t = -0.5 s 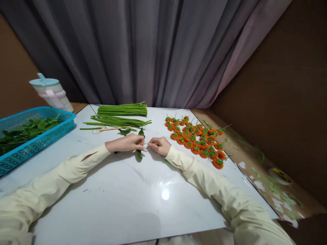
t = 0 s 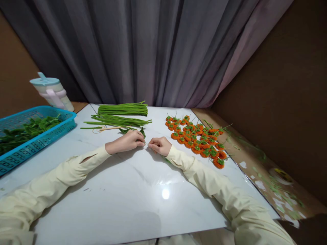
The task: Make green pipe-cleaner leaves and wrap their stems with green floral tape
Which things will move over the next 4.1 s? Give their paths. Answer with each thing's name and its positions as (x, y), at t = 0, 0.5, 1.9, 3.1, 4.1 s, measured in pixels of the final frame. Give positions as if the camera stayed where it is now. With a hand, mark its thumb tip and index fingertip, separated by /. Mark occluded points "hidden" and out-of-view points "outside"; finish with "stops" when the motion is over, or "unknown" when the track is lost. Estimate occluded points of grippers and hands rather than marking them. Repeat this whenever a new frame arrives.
left hand: (145, 144)/(144, 146) (147, 141)/(144, 146) (150, 130)/(152, 136) (148, 133)/(148, 134) (151, 136)/(146, 139)
right hand: (148, 145)/(149, 149) (148, 143)/(149, 147) (145, 144)/(143, 138) (152, 142)/(148, 143) (151, 145)/(148, 142)

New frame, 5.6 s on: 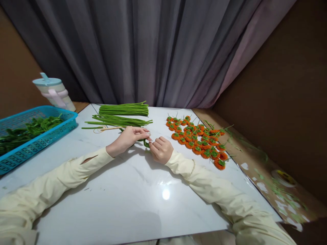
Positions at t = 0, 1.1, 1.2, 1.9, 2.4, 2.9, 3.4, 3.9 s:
left hand: (151, 135)/(150, 139) (148, 140)/(147, 138) (148, 141)/(148, 140) (146, 144)/(149, 139) (145, 141)/(147, 137) (148, 142)/(145, 143) (149, 137)/(144, 144) (151, 135)/(142, 145)
right hand: (150, 147)/(148, 146) (151, 140)/(150, 138) (150, 141)/(150, 139) (150, 145)/(149, 145) (148, 142)/(149, 137) (150, 141)/(149, 142) (153, 141)/(149, 140) (151, 143)/(148, 138)

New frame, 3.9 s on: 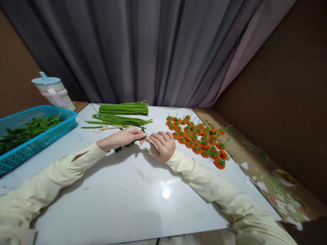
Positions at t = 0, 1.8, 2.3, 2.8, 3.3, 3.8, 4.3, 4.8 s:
green pipe-cleaner leaf: (140, 138) (140, 158) (137, 153) (136, 153) (128, 150) (126, 150) (127, 152) hidden
left hand: (151, 135)/(142, 144) (132, 159)/(137, 154) (131, 160)/(136, 159) (130, 152)/(134, 157) (122, 144)/(120, 147) (121, 145)/(116, 145) (122, 148)/(122, 144) unknown

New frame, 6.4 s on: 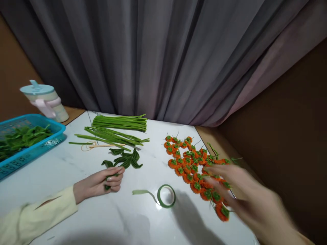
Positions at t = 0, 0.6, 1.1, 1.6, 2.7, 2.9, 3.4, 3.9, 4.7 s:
green pipe-cleaner leaf: (109, 182) (119, 173) (138, 150) (139, 155) (142, 153) (141, 157) (143, 159) (144, 160) hidden
roll of green floral tape: (166, 196) (166, 196) hidden hidden (163, 190) stops
left hand: (122, 167)/(117, 174) (126, 158)/(127, 164) (138, 156)/(141, 154) (140, 159)/(143, 159) (145, 156)/(146, 155) (144, 158)/(146, 157) (143, 161)/(146, 159) (140, 163)/(149, 163) (142, 165)/(149, 162)
right hand: (188, 186)/(182, 176) (128, 191)/(135, 190) (139, 197)/(137, 191) (137, 191)/(144, 189) (144, 165)/(146, 163) (145, 163)/(145, 161) (148, 160)/(152, 158) (149, 160)/(150, 158) (149, 158)/(149, 160)

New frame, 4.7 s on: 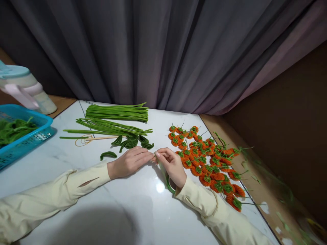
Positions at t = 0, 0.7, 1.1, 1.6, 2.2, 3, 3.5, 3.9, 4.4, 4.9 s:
green pipe-cleaner leaf: hidden hidden hidden hidden hidden (146, 158) (145, 158) (145, 156) (142, 157) (139, 159)
left hand: (147, 161)/(156, 158) (145, 156)/(154, 154) (148, 156)/(154, 155) (148, 155)/(151, 158) (149, 155)/(152, 157) (148, 153)/(148, 157) (149, 156)/(148, 162) (151, 157)/(151, 161) (151, 160)/(148, 163) (149, 162)/(147, 167)
right hand: (156, 153)/(156, 155) (155, 154)/(155, 152) (155, 155)/(156, 154) (153, 157)/(155, 158) (154, 157)/(156, 158) (151, 160)/(154, 162) (151, 164)/(151, 163) (154, 164)/(154, 169) (153, 164)/(150, 167) (156, 170)/(149, 168)

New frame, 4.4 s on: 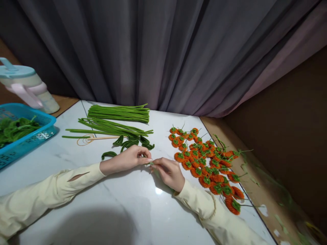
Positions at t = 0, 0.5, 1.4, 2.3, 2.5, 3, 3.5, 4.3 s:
green pipe-cleaner leaf: (143, 157) (141, 159) (142, 168) (145, 168) (144, 169) (139, 171) (143, 166) (147, 166)
roll of green floral tape: hidden hidden hidden (172, 187) (171, 187) hidden hidden (174, 196)
left hand: (153, 160)/(149, 163) (150, 163)/(148, 167) (151, 160)/(153, 163) (153, 159)/(151, 163) (155, 161)/(151, 166) (150, 171)/(147, 174) (152, 155)/(147, 163) (146, 162)/(150, 169)
right hand: (154, 165)/(151, 167) (157, 170)/(150, 168) (157, 163)/(157, 166) (156, 162)/(157, 163) (155, 165)/(157, 165) (156, 172)/(150, 177) (155, 171)/(150, 175) (152, 168)/(151, 172)

